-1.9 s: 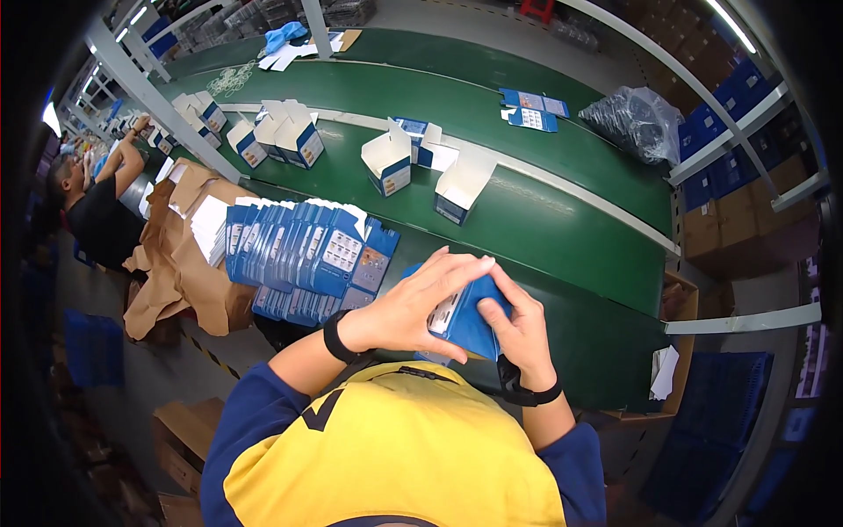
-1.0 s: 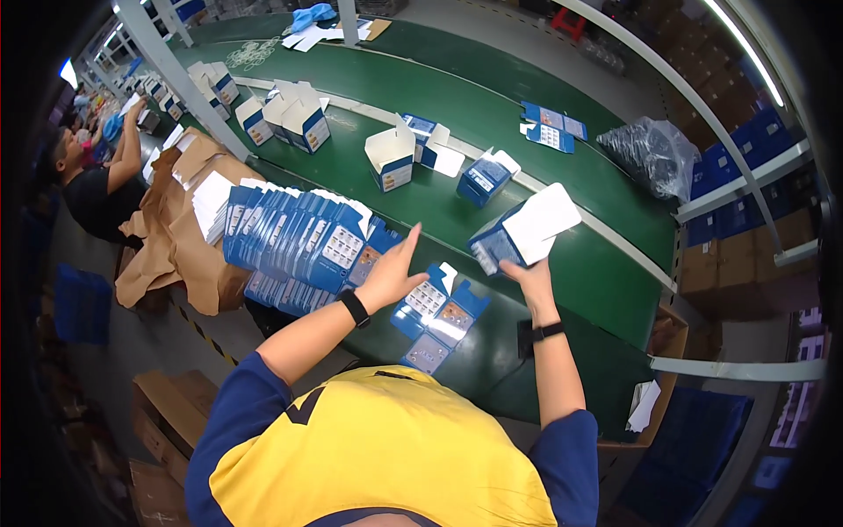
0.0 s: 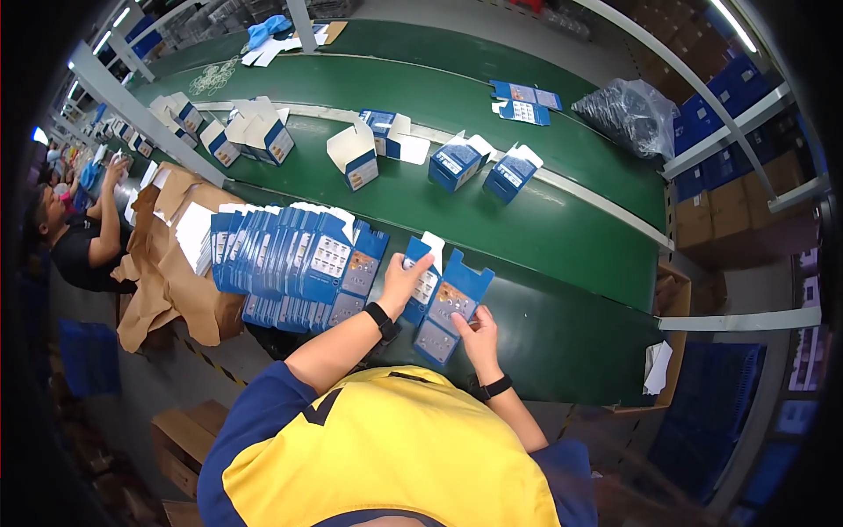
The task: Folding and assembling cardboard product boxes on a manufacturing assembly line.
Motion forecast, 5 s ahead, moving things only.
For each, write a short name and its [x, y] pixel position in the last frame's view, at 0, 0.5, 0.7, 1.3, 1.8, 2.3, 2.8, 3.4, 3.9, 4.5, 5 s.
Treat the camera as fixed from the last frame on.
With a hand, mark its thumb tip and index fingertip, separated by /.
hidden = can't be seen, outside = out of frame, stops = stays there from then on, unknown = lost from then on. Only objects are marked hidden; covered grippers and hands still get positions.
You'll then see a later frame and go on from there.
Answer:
blue and white product box: [456, 162] [456, 162] [456, 162] [456, 162] [456, 162] [456, 162] [456, 162] [456, 162] [426, 150] [340, 155] [327, 158]
blue and white product box: [441, 298] [471, 304] [489, 289] [504, 319] [485, 323] [476, 326] [490, 334] [558, 240] [530, 216] [389, 173] [361, 167]
left hand: [430, 262]/[418, 263] [460, 332]/[482, 294] [459, 337]/[472, 278] [473, 358]/[497, 304] [479, 372]/[489, 284] [468, 367]/[493, 286] [480, 371]/[485, 273] [456, 206]/[479, 180] [450, 156]/[453, 147] [352, 173]/[341, 178] [353, 167]/[325, 175]
right hand: [455, 315]/[459, 312] [457, 318]/[521, 259] [475, 328]/[539, 259] [534, 313]/[551, 256] [490, 340]/[509, 282] [472, 318]/[486, 266] [539, 325]/[551, 252] [539, 262]/[554, 243] [519, 246]/[544, 219] [388, 212]/[418, 167] [538, 189]/[538, 196]

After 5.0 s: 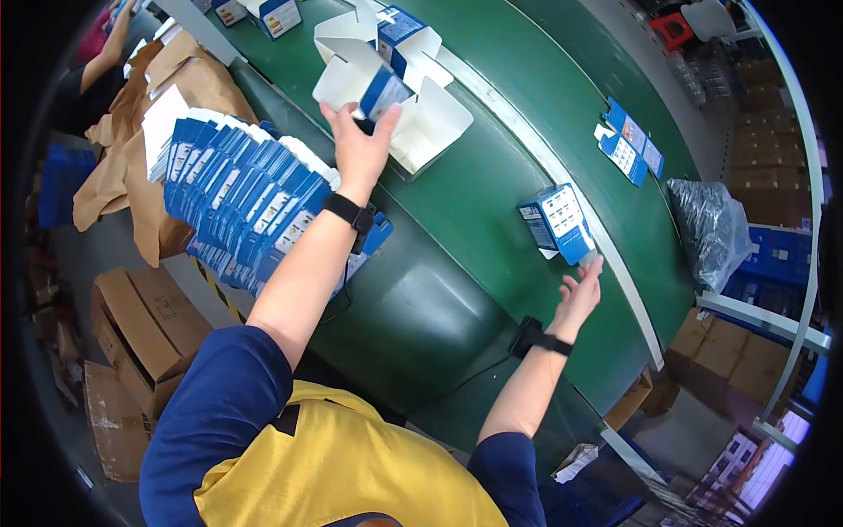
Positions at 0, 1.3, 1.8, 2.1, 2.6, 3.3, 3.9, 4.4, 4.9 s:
blue and white product box: [362, 86] [340, 48] stops
blue and white product box: [406, 40] [408, 49] outside [587, 221] [498, 173] [480, 233] stops
blue and white product box: hidden hidden hidden hidden hidden [342, 248] [426, 337] [495, 415] [466, 437]
left hand: [390, 113]/[350, 105] [406, 28]/[407, 27] outside [536, 260]/[536, 250] [498, 214]/[503, 195] [336, 255]/[322, 211] [422, 305]/[437, 261] [417, 428]/[475, 379] [409, 436]/[452, 446]
right hand: [588, 257]/[583, 261] [457, 380]/[468, 372] [454, 374]/[466, 365] [445, 344]/[459, 332] [475, 407]/[485, 395] [365, 264]/[367, 253] [399, 374]/[446, 342] [459, 465]/[562, 414] [456, 477]/[549, 417]

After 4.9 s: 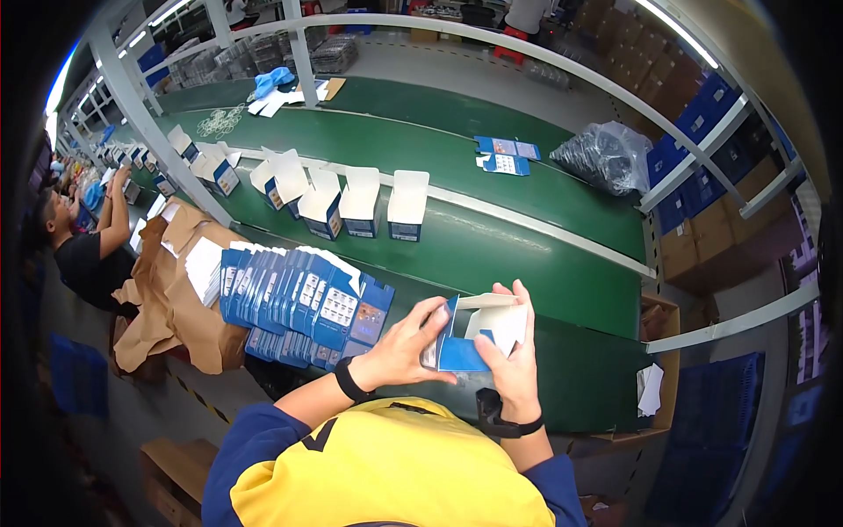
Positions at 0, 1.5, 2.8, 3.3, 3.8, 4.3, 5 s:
blue and white product box: [477, 335] [463, 352] [424, 233] stops
blue and white product box: hidden hidden [388, 344] [411, 316] [469, 340] [464, 344] [452, 345]
left hand: [450, 375]/[450, 308] [468, 392]/[465, 313] [373, 326]/[368, 299] [410, 301]/[393, 275] [459, 396]/[477, 340] [444, 360]/[453, 306] [456, 386]/[465, 322]
right hand: [476, 343]/[512, 285] [509, 328]/[513, 275] [419, 342]/[423, 335] [435, 363]/[441, 333] [464, 361]/[518, 294] [475, 358]/[517, 296] [472, 358]/[476, 317]

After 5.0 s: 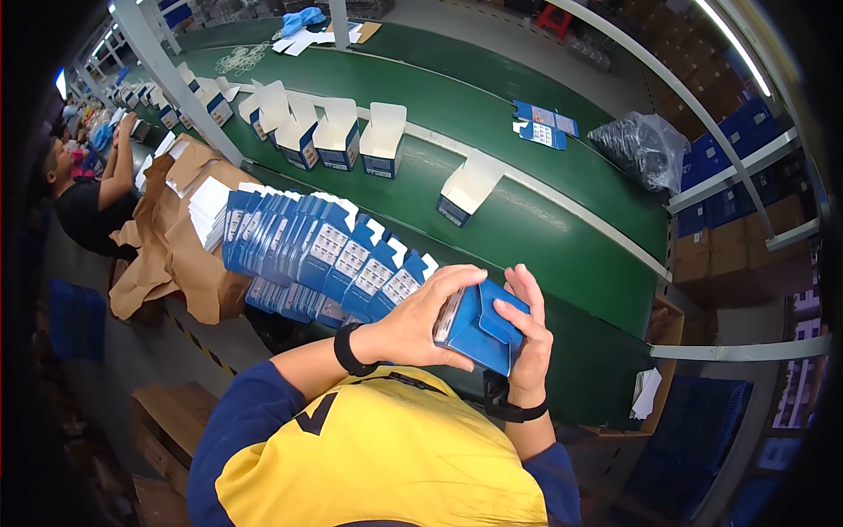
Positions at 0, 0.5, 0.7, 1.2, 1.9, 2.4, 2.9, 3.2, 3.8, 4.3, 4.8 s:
blue and white product box: [482, 324] [474, 326] [491, 336] [478, 295] [483, 202] stops
blue and white product box: hidden hidden hidden hidden [409, 303] [440, 296] [475, 312] [513, 333] [508, 325] [503, 353] [494, 322]
left hand: [469, 364]/[492, 296] [453, 365]/[490, 279] [469, 369]/[495, 279] [459, 319]/[499, 313] [399, 297]/[390, 274] [430, 284]/[431, 277] [452, 265]/[443, 239] [482, 353]/[500, 320] [462, 329]/[479, 269] [469, 361]/[492, 314] [467, 352]/[488, 266]
right hand: [493, 337]/[504, 292] [473, 318]/[486, 274] [516, 318]/[522, 272] [525, 290]/[494, 280] [468, 305]/[474, 299] [475, 318]/[480, 308] [457, 335]/[491, 293] [493, 324]/[547, 273] [493, 330]/[539, 267] [507, 314]/[523, 262] [479, 309]/[497, 255]

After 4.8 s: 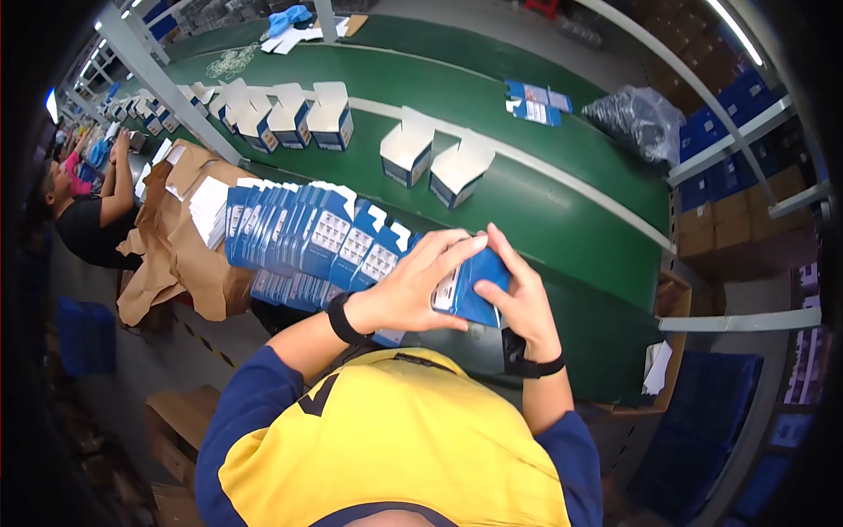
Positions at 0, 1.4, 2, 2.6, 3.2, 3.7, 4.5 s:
blue and white product box: [470, 285] [488, 173] [459, 179] stops
blue and white product box: hidden [393, 284] [396, 292] [416, 277] [474, 264] [490, 280] [470, 280]
left hand: [463, 331]/[477, 241] [400, 273]/[394, 238] [401, 283]/[391, 249] [430, 250]/[416, 227] [455, 324]/[468, 258] [455, 321]/[486, 279] [455, 328]/[482, 253]
right hand: [473, 287]/[488, 233] [483, 220]/[521, 186] [429, 303]/[434, 298] [440, 318]/[456, 287] [478, 312]/[536, 246] [491, 300]/[536, 245] [472, 298]/[487, 248]

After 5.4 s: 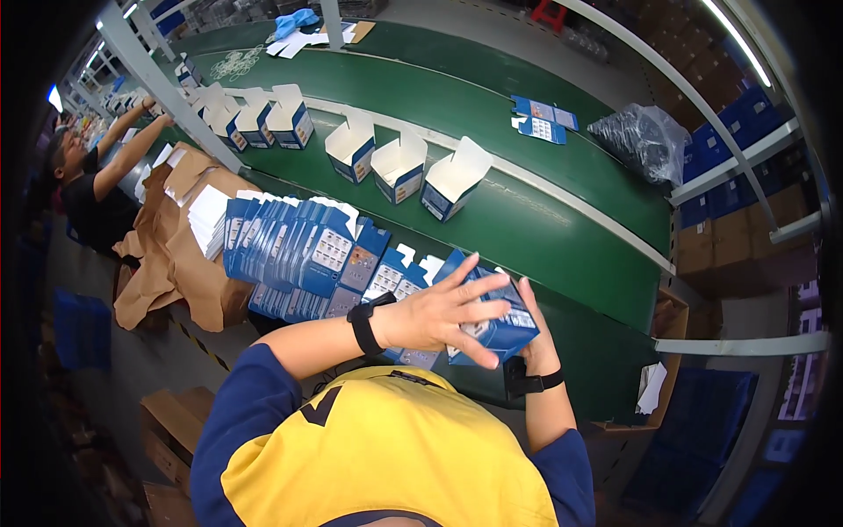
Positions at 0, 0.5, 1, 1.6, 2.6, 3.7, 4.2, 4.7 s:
blue and white product box: [487, 314] [487, 201] [473, 200] stops
blue and white product box: hidden [424, 312] [427, 317] [456, 305] [507, 333] [463, 322] [490, 319] [498, 212]
blue and white product box: hidden hidden hidden [378, 327] [378, 327] [378, 327] [378, 327] [418, 315]
left hand: [469, 334]/[505, 311] [399, 290]/[386, 260] [414, 300]/[400, 284] [435, 262]/[438, 250] [469, 349]/[501, 317] [454, 362]/[485, 271] [477, 349]/[497, 263] [409, 288]/[398, 265]
right hand: [530, 278]/[514, 266] [493, 234]/[534, 209] [452, 324]/[466, 315] [449, 325]/[478, 294] [519, 340]/[573, 267] [465, 322]/[489, 261] [545, 297]/[539, 251] [482, 244]/[524, 207]

